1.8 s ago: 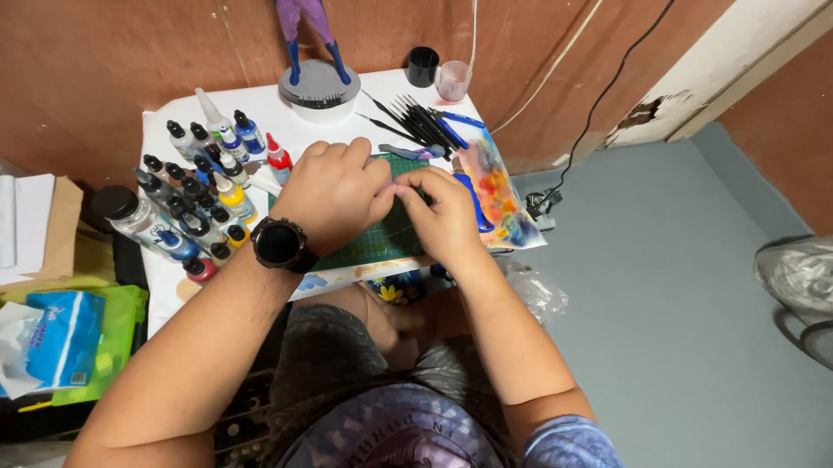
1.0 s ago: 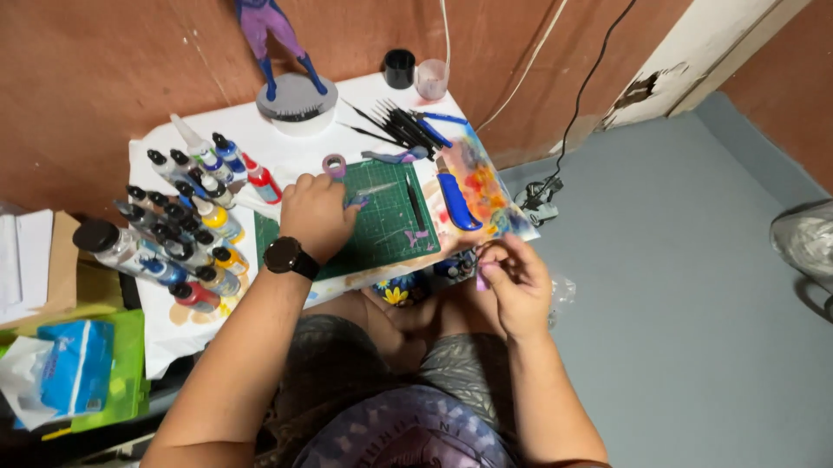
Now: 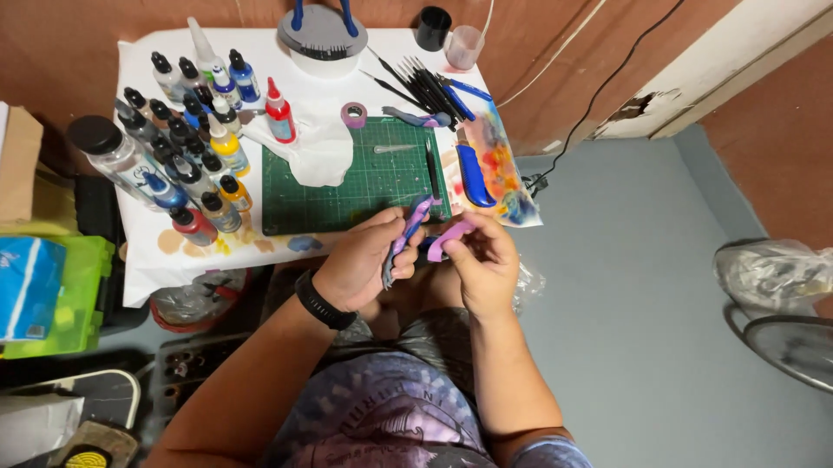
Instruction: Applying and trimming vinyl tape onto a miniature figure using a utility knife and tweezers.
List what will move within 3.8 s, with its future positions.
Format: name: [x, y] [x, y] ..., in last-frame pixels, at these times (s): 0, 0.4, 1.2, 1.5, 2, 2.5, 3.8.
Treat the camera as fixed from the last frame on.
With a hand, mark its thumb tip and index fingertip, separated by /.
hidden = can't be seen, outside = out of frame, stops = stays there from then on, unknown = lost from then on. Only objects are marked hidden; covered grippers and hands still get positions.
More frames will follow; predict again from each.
strip of purple tape: [446, 239] [434, 250] [417, 256] [417, 257] [415, 260] [416, 247] [419, 245]
left hand: [405, 223]/[415, 225] [409, 223]/[418, 227] [407, 222]/[420, 223] [408, 220]/[422, 221] [411, 222]/[423, 222] [409, 219]/[421, 223] [412, 216]/[431, 221]
right hand: [455, 246]/[475, 217] [428, 251]/[464, 215] [417, 253]/[445, 228] [415, 253]/[443, 231] [402, 259]/[432, 238] [423, 248]/[456, 212] [413, 262]/[454, 212]

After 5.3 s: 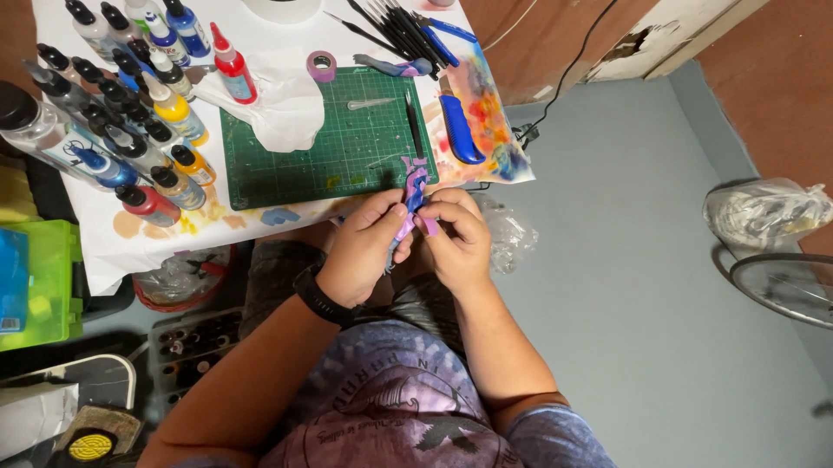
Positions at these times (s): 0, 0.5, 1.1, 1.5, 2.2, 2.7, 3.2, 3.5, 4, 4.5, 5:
blue and purple miniature figure arm: [409, 212] [414, 206] [417, 207] [416, 207] [419, 215] [418, 216] [418, 224] [415, 227] [402, 215] [346, 161] [338, 140]
strip of purple tape: [427, 224] [426, 225] [418, 220] [422, 215] [422, 215] [417, 219] [422, 217] [418, 222] [405, 209] hidden hidden
left hand: [405, 206]/[416, 197] [408, 212]/[424, 202] [408, 219]/[414, 205] [414, 218]/[421, 205] [412, 227]/[417, 208] [416, 230]/[418, 213] [413, 236]/[425, 223] [411, 236]/[425, 224] [398, 218]/[402, 204] [339, 174]/[336, 154] [331, 149]/[329, 135]
right hand: [416, 216]/[425, 213] [413, 217]/[421, 215] [429, 213]/[421, 202] [422, 215]/[421, 205] [439, 200]/[461, 185] [425, 201]/[431, 188] [404, 234]/[418, 190] [432, 203]/[422, 190] [418, 199]/[412, 181] [403, 132]/[399, 113] [338, 72]/[327, 59]

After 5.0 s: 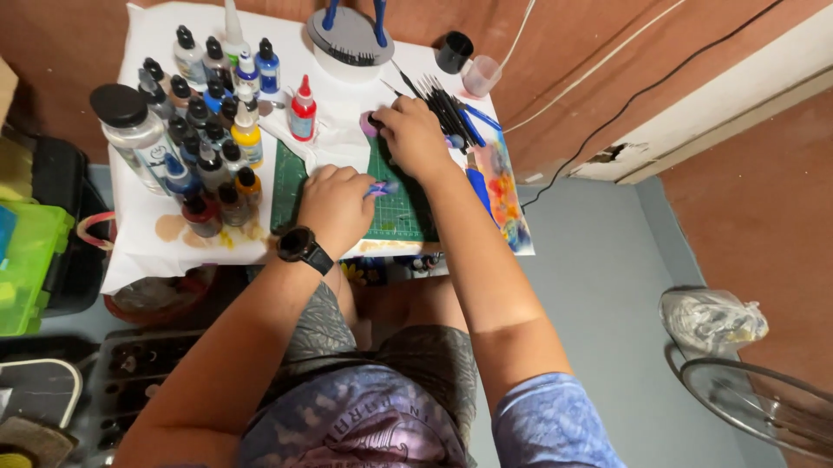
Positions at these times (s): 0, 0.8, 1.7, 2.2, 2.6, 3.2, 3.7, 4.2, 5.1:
roll of purple tape: [371, 124] [411, 198] [418, 223] [418, 239] [411, 263] [409, 268] [393, 269] [401, 283] [353, 220]
strip of purple tape: hidden hidden hidden hidden hidden hidden [422, 282] [410, 297] [477, 300]
left hand: [372, 197]/[372, 184] [401, 210]/[402, 193] [404, 238]/[408, 235] [411, 255]/[408, 251] [408, 281]/[404, 274] [407, 285]/[401, 280] [404, 279]/[385, 279] [402, 292]/[387, 293] [389, 199]/[366, 197]
right hand: [385, 131]/[378, 120] [417, 216]/[422, 181] [421, 232]/[427, 227] [422, 249]/[427, 245] [419, 271]/[423, 262] [422, 272]/[420, 272] [445, 283]/[444, 289] [414, 298]/[416, 301] [480, 298]/[485, 289]

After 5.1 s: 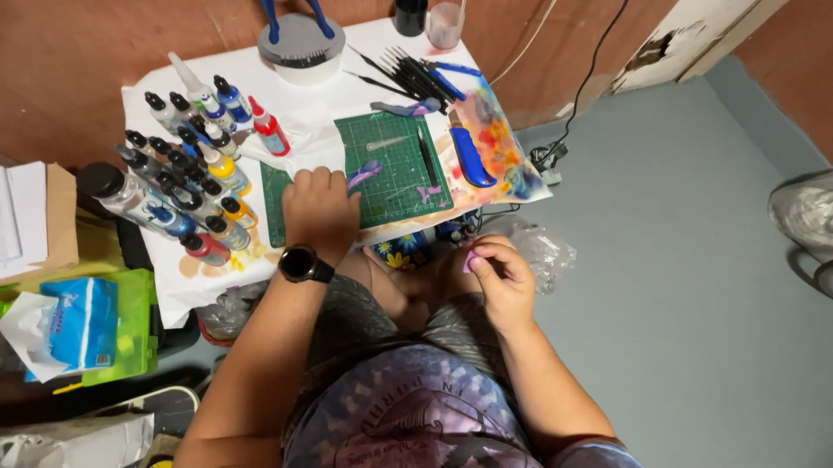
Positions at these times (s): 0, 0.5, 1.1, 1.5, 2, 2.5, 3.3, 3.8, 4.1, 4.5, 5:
blue and purple miniature figure arm: [361, 175] [394, 186] [428, 203] [430, 202] [434, 204] [432, 208] [437, 222] [432, 227] [430, 227] [429, 223] [423, 228]
roll of purple tape: [327, 217] [303, 195] stops
strip of purple tape: [470, 261] [456, 227] [427, 216] [425, 214] [435, 214] [431, 218] [431, 232] [429, 231] [425, 232] stops
left hand: [359, 186]/[339, 191] [381, 197]/[389, 181] [408, 227]/[410, 192] [408, 230]/[411, 196] [418, 220]/[418, 203] [415, 224]/[418, 215] [423, 235]/[427, 227] [428, 242]/[429, 256] [422, 241]/[418, 266] [422, 234]/[421, 230] [412, 238]/[413, 233]
right hand: [473, 258]/[475, 248] [458, 224]/[468, 215] [429, 217]/[445, 213] [426, 217]/[443, 211] [427, 217]/[446, 212] [434, 215]/[442, 214] [434, 222]/[450, 198] [435, 215]/[443, 204] [425, 223]/[435, 203] [432, 218]/[439, 206] [427, 234]/[434, 208]

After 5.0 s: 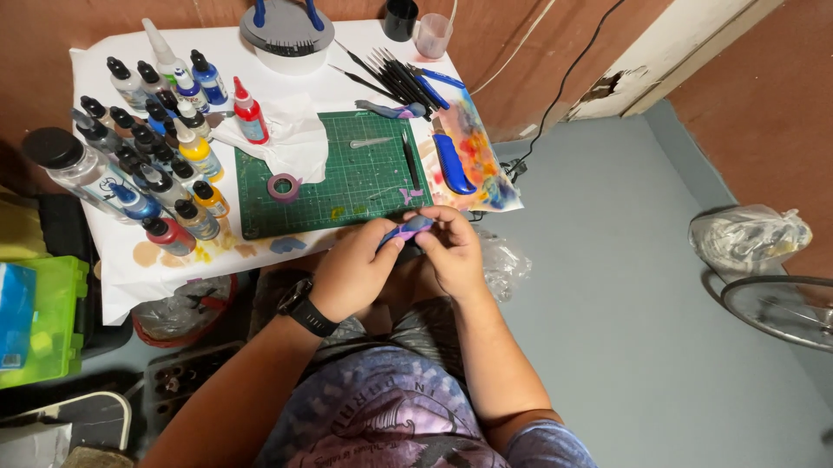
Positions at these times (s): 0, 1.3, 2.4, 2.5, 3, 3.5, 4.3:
blue and purple miniature figure arm: [406, 230] [379, 198] [352, 178] [352, 178] [352, 178] [352, 178] [368, 166]
roll of purple tape: [282, 187] hidden [356, 250] [362, 249] [369, 264] [338, 219] [297, 160]
strip of purple tape: hidden hidden [389, 262] [395, 260] [382, 281] [419, 287] [476, 296]
left hand: [400, 239]/[398, 234] [289, 198]/[290, 190] [375, 261]/[350, 264] [375, 265]/[356, 265] [376, 277]/[361, 279] [324, 213]/[322, 216] [362, 166]/[376, 159]
right hand: [413, 236]/[422, 211] [394, 198]/[398, 178] [406, 261]/[407, 266] [415, 257]/[411, 261] [378, 282]/[383, 280] [427, 372]/[401, 364] [472, 299]/[475, 279]

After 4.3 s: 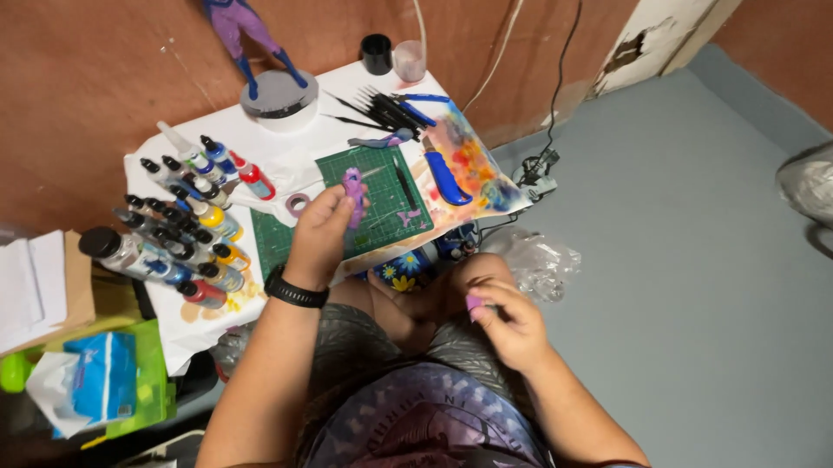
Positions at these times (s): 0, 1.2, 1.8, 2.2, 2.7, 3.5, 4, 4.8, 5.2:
blue and purple miniature figure arm: [353, 198] [432, 278] [414, 261] [415, 259] [412, 260] [426, 264] [430, 265] [431, 266] [433, 277]
strip of purple tape: [474, 303] [441, 241] [443, 264] [437, 271] [430, 278] [442, 273] [440, 291] [443, 278] [435, 286]
left hand: [346, 199]/[360, 189] [397, 268]/[426, 270] [410, 279]/[427, 268] [408, 279]/[429, 269] [407, 280]/[428, 269] [413, 281]/[430, 272] [419, 283]/[434, 270] [418, 288]/[432, 272] [427, 287]/[437, 283]
right hand: [471, 307]/[470, 287] [463, 271]/[486, 223] [457, 267]/[456, 265] [435, 275]/[439, 265] [431, 280]/[450, 242] [429, 285]/[456, 252] [434, 287]/[457, 276] [435, 285]/[468, 259] [438, 284]/[446, 280]

